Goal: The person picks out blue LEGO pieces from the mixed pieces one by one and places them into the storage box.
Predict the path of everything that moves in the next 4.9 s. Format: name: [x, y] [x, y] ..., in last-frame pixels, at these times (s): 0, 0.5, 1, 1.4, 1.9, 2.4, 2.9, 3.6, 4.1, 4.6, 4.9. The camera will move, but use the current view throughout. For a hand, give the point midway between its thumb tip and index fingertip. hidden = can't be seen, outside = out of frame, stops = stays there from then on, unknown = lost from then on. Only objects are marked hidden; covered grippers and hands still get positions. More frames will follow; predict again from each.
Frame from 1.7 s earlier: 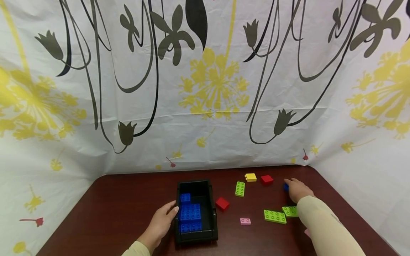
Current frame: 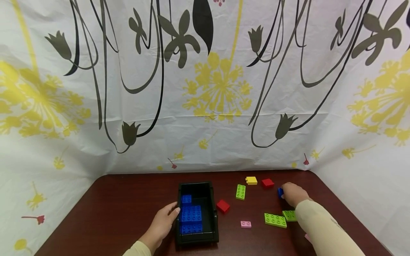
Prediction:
small blue square LEGO brick: [281, 192] [279, 190] [272, 186] [258, 181] [242, 179] [227, 182] [213, 185] [198, 190] [194, 193] [194, 198] [194, 199]
right hand: [286, 194] [284, 193] [276, 188] [262, 183] [246, 181] [230, 183] [216, 186] [202, 190] [200, 195] [201, 201] [200, 201]

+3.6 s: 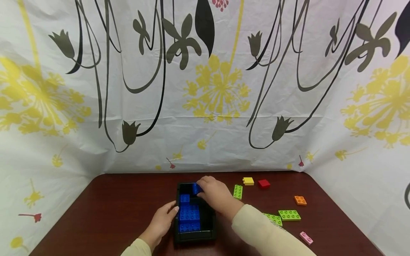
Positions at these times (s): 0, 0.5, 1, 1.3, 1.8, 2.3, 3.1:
small blue square LEGO brick: [197, 188] [193, 192] [193, 197] [193, 198] [192, 199] [193, 200] hidden
right hand: [201, 189] [198, 194] [199, 200] [199, 200] stops

